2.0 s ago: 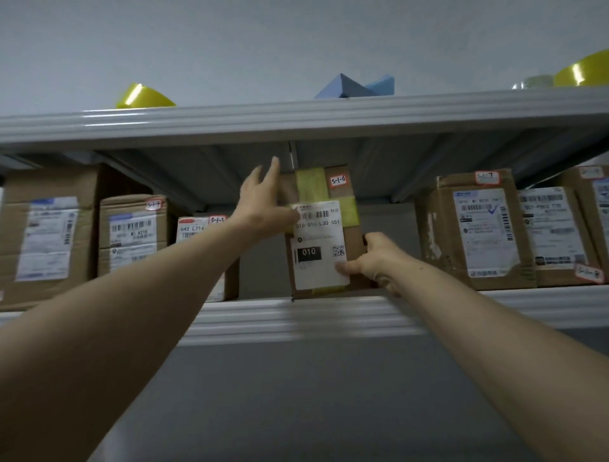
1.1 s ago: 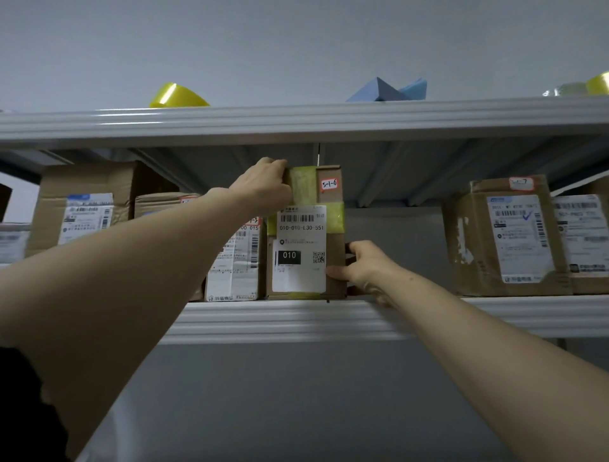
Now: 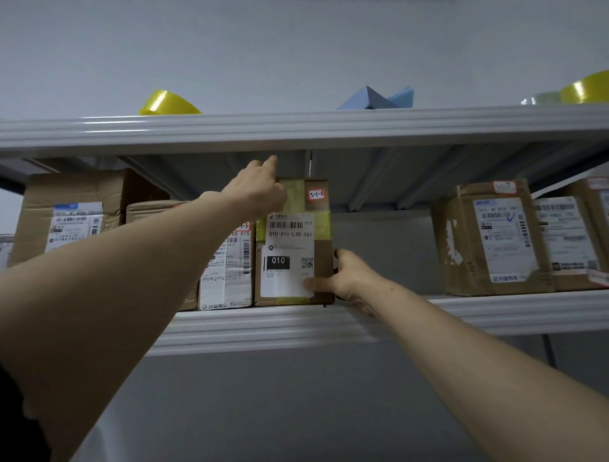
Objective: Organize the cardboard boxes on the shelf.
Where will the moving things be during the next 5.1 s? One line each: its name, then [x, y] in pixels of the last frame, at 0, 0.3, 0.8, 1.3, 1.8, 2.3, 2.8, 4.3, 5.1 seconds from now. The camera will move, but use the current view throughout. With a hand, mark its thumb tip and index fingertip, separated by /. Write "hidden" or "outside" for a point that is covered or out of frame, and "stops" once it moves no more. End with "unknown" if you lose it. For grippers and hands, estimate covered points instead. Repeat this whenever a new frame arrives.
cardboard box with yellow tape cross (3-1-6): [294, 243] [339, 212] stops
cardboard box with blue check mark (3-1-7): [495, 238] [495, 238] [501, 240] [488, 239] [422, 241] [384, 245] [401, 243] stops
small cardboard box labelled 507-P802 (3-1-8): [566, 243] [566, 243] [566, 243] [566, 243] [566, 243] [566, 243] [566, 243] [512, 246] [488, 250]
left hand: [274, 189]/[272, 153] [320, 178]/[325, 144] [489, 196]/[468, 157] [480, 193]/[472, 178] [414, 222]/[405, 197] [378, 226]/[369, 198] [405, 181]/[401, 150] [492, 228]/[465, 192] [442, 231]/[430, 204]
right hand: [300, 285]/[317, 264] [341, 254]/[367, 224] [541, 232]/[545, 204] [512, 242]/[503, 223] [436, 275]/[436, 241] [392, 276]/[400, 238] [440, 264]/[443, 228] [495, 279]/[491, 251] [467, 280]/[459, 274]

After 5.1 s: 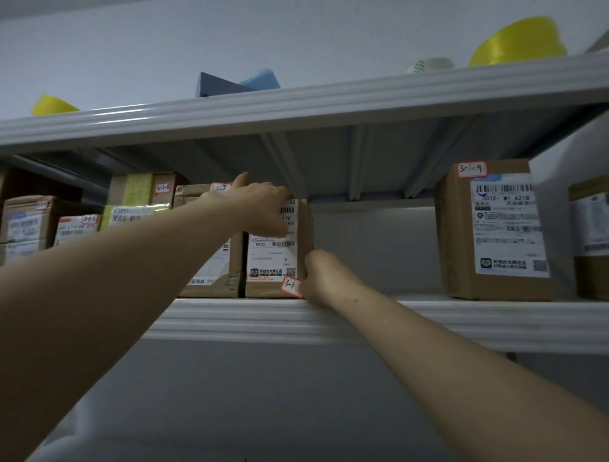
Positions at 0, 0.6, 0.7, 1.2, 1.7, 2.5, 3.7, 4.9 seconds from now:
tall cardboard box with white label (3-1-9): [495, 231] [486, 230] [490, 230] [488, 229] [390, 234] [342, 238] stops
small cardboard box with sideways label (3-1-10): [591, 238] [591, 238] [591, 238] [591, 238] [591, 238] [591, 238] [592, 237] [402, 244]
left hand: [286, 226]/[289, 196] [490, 231]/[423, 220] [501, 238]/[447, 232] [487, 247]/[482, 242] [388, 229]/[369, 172] [330, 193]/[320, 173] outside/[604, 238] [346, 210]/[342, 172]
right hand: [294, 281]/[301, 274] [508, 237]/[514, 191] [520, 240]/[530, 193] [501, 244]/[508, 224] [386, 280]/[405, 248] [349, 279]/[363, 264] outside [405, 275]/[417, 254]

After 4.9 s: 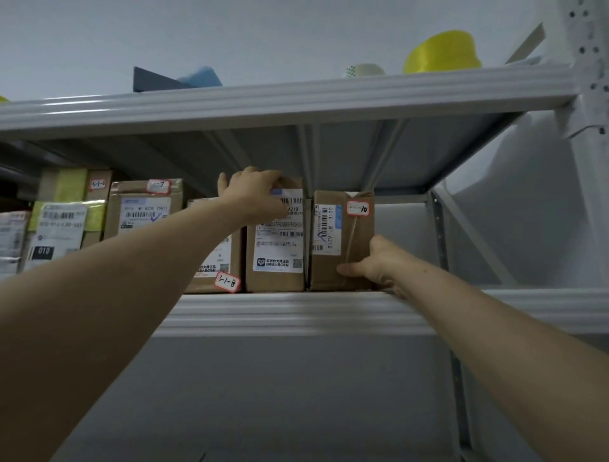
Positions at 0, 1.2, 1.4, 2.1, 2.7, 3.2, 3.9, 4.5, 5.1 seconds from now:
left hand: [281, 208]/[280, 171] [279, 249]/[299, 167] [279, 250]/[297, 171] [214, 235]/[220, 146] [147, 284]/[163, 181] [157, 290]/[168, 188] [36, 269]/[35, 174] outside/[12, 209] [6, 292]/[21, 209]
right hand: [335, 269]/[350, 249] [314, 280]/[352, 205] [317, 280]/[351, 206] [231, 271]/[235, 215] [139, 299]/[192, 263] [130, 300]/[198, 272] [14, 306]/[55, 270] outside/[29, 288] outside/[40, 288]

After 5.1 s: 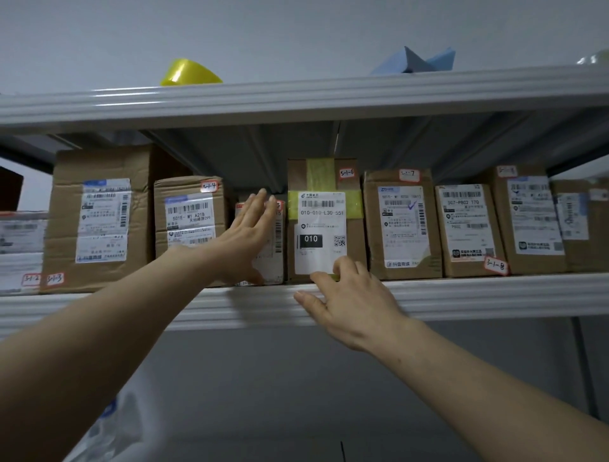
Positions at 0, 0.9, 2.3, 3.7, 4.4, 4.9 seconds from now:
left hand: [269, 281]/[276, 195] [112, 272]/[119, 202] outside outside outside outside
right hand: [297, 289]/[313, 275] [131, 292]/[165, 280] outside outside outside outside

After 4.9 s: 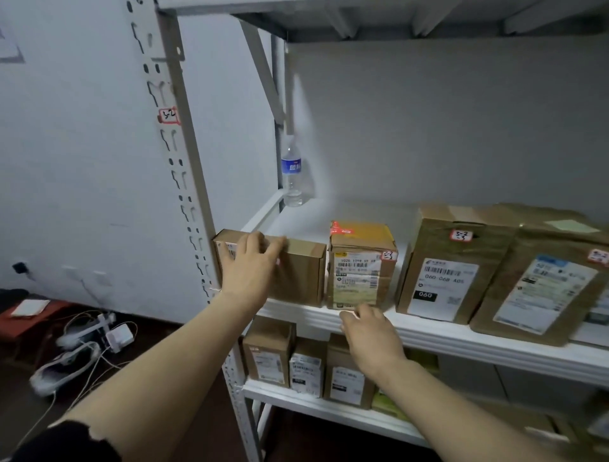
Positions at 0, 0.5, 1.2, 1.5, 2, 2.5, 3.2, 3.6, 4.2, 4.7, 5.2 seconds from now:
olive-taped cardboard box with 060 label (3-2-3): [449, 267] [449, 267] [449, 267] [449, 267] [449, 262] [432, 261] [412, 230] stops
taped cardboard box with pale note on top (3-2-4): [542, 281] [542, 281] [542, 281] [542, 281] [542, 281] [542, 281] [541, 279] [529, 279] [516, 274] [517, 271] [541, 294]
tall plain cardboard box with 060 label (3-2-5): [596, 316] [596, 316] [596, 316] [596, 316] [596, 316] [596, 316] [596, 316] [596, 316] [596, 316] [596, 316] outside
left hand: [264, 267]/[281, 232] [269, 268]/[282, 234] [308, 274]/[302, 214] [451, 245]/[439, 173] [431, 236]/[449, 200] [416, 233]/[432, 195] [565, 251]/[560, 190] [542, 271]/[537, 210] [516, 264]/[521, 209] [509, 261]/[513, 205] outside
right hand: [351, 333]/[340, 311] [344, 331]/[337, 302] [361, 322]/[357, 307] [429, 324]/[425, 317] [431, 328]/[422, 315] [418, 330]/[413, 314] [523, 336]/[514, 317] [566, 340]/[575, 325] [507, 341]/[492, 324] [493, 336]/[479, 320] outside

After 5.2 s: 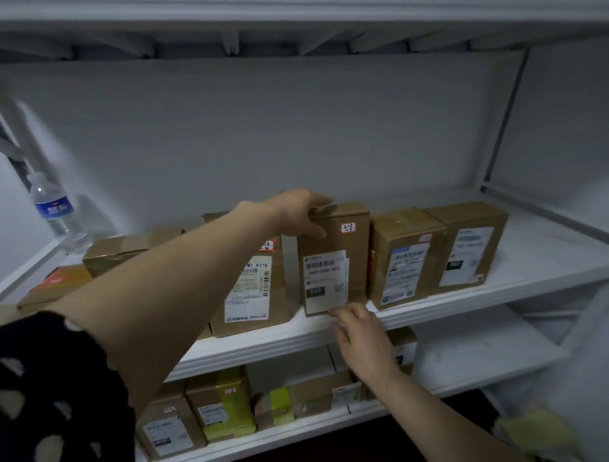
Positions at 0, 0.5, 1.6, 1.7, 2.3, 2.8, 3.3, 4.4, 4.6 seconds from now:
tall plain cardboard box with 060 label (3-2-5): [334, 259] [317, 259] [314, 274] stops
small taped cardboard box with blue-white label (3-2-6): [404, 259] [404, 259] [404, 259] [401, 256] [374, 259] [366, 256] [369, 268] stops
plain cardboard box with 060 label (3-2-7): [465, 248] [465, 248] [465, 248] [465, 248] [465, 248] [465, 248] [463, 247] [435, 242] [453, 243]
left hand: [323, 233]/[330, 195] [301, 226]/[312, 200] [379, 218]/[360, 170] [410, 225]/[390, 178] [389, 250]/[374, 225] [376, 253]/[361, 225] [476, 230]/[451, 184] [444, 233]/[440, 188] [460, 234]/[460, 189]
right hand: [331, 322]/[325, 307] [306, 322]/[302, 309] [369, 312]/[363, 312] [385, 313]/[378, 312] [393, 317]/[381, 299] [375, 314]/[366, 295] [444, 301]/[435, 288] [430, 304]/[421, 285] [440, 313]/[431, 293]

